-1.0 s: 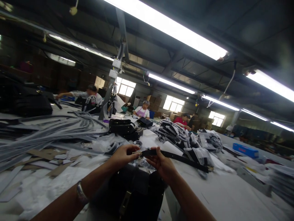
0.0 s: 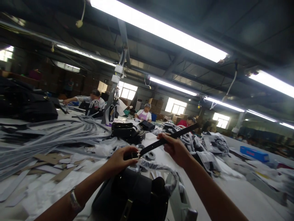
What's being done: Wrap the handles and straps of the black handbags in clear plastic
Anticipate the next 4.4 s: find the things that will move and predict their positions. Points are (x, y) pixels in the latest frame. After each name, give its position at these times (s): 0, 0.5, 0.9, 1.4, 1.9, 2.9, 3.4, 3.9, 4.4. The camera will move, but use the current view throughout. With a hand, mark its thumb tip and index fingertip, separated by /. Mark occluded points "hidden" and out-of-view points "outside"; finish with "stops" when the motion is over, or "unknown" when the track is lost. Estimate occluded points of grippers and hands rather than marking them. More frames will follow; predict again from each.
black handbag with buckled handle: (131, 198) (131, 197) (131, 197) (131, 198) (132, 197) (135, 202) (138, 201) (139, 201) (141, 203)
left hand: (138, 161)/(139, 152) (136, 159)/(135, 149) (136, 161)/(135, 152) (135, 161)/(134, 152) (129, 153)/(128, 145) (133, 156)/(137, 154) (135, 159)/(135, 161) (135, 161)/(134, 164) (141, 164)/(139, 166)
right hand: (163, 134)/(160, 134) (161, 140)/(160, 147) (145, 155)/(151, 163) (141, 157)/(147, 165) (131, 164)/(132, 153) (139, 170)/(138, 151) (162, 162)/(163, 161) (152, 159)/(150, 160) (155, 162)/(160, 168)

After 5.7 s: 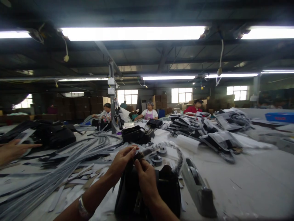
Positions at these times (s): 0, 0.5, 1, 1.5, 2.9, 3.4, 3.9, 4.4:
left hand: (137, 148)/(140, 149) (147, 145)/(147, 154) (145, 155)/(145, 159) (144, 143)/(145, 152) (145, 155)/(144, 159) (144, 159)/(146, 158) (140, 159)/(142, 155) (140, 162)/(141, 160)
right hand: (135, 159)/(132, 158) (137, 158)/(134, 156) (140, 158)/(140, 160) (135, 160)/(133, 163) (137, 162)/(135, 161) (138, 163)/(141, 159) (138, 161)/(138, 157) (147, 150)/(146, 158)

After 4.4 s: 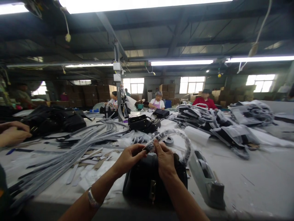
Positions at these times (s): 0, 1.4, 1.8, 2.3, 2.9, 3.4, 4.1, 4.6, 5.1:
black handbag with buckled handle: (154, 179) (148, 182) (148, 179) (150, 182) (152, 183) (151, 185) (142, 184) (149, 183) (151, 183)
left hand: (148, 151)/(149, 149) (137, 156)/(140, 154) (134, 153)/(139, 147) (139, 146)/(140, 143) (150, 148)/(150, 140) (131, 165)/(132, 160) (121, 156)/(122, 154) (138, 160)/(138, 153) (137, 161)/(137, 154)
right hand: (156, 140)/(154, 148) (150, 140)/(152, 143) (151, 136)/(152, 139) (139, 152)/(141, 149) (137, 153)/(140, 157) (147, 151)/(149, 151) (138, 153)/(141, 158) (144, 146)/(151, 154) (144, 152)/(148, 159)

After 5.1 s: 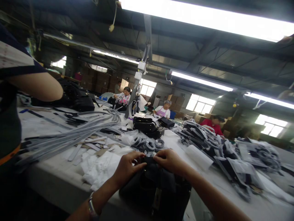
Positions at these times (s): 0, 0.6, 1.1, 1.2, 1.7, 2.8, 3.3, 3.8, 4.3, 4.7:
black handbag with buckled handle: (156, 190) (156, 192) (156, 192) (156, 192) (157, 191) (165, 198) stops
left hand: (146, 164)/(146, 156) (145, 165)/(145, 158) (138, 160)/(135, 157) (128, 161)/(125, 158) (119, 166)/(120, 162) (149, 175)/(151, 171) (150, 177)/(149, 173) (150, 179)/(149, 174) (151, 180)/(148, 177) (154, 181)/(149, 181)
right hand: (154, 157)/(157, 165) (146, 157)/(150, 163) (145, 167)/(146, 161) (148, 165)/(149, 161) (156, 163)/(149, 155) (152, 180)/(154, 175) (155, 180)/(154, 174) (154, 178)/(154, 178) (154, 180)/(155, 178) (155, 182)/(156, 179)

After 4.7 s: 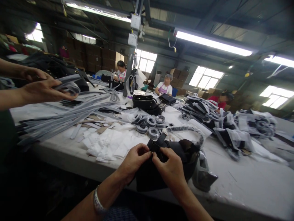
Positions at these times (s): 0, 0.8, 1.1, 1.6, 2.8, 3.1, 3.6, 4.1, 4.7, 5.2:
black handbag with buckled handle: (165, 166) (168, 171) (172, 175) (192, 167) (178, 159) (173, 156) (171, 154) (169, 154) (169, 152) (169, 152)
clear plastic sleeve: hidden hidden hidden hidden hidden hidden hidden hidden (133, 149) (137, 142)
left hand: (153, 153)/(149, 152) (142, 167)/(142, 165) (166, 144)/(163, 137) (184, 143)/(178, 131) (157, 149)/(159, 154) (166, 141)/(169, 144) (164, 147)/(166, 141) (152, 166)/(150, 160) (144, 140)/(145, 138) (144, 132)/(143, 132)
right hand: (156, 153)/(156, 150) (163, 189)/(172, 168) (162, 190)/(159, 176) (210, 135)/(193, 130) (206, 111)/(194, 109) (197, 101)/(186, 99) (196, 111)/(184, 112) (162, 172)/(159, 168) (153, 171)/(150, 183) unknown

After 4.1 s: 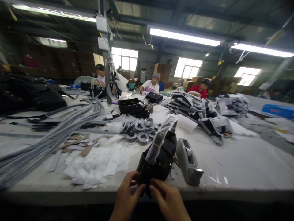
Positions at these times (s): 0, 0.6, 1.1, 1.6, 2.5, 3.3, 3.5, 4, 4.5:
black handbag with buckled handle: (157, 163) (157, 161) (156, 160) (156, 160) (155, 159) (158, 155) (157, 154) (155, 153) (156, 161)
clear plastic sleeve: hidden (123, 163) (126, 154) (110, 178) (116, 207) (139, 186) stops
left hand: (141, 180)/(139, 174) (133, 151)/(134, 148) (133, 142)/(132, 141) (124, 157)/(125, 162) (117, 208)/(116, 207) (142, 168)/(144, 170) (142, 162)/(144, 164) (139, 169)/(141, 171) (139, 178)/(140, 181)
right hand: (151, 186)/(148, 181) (142, 187)/(142, 198) unknown

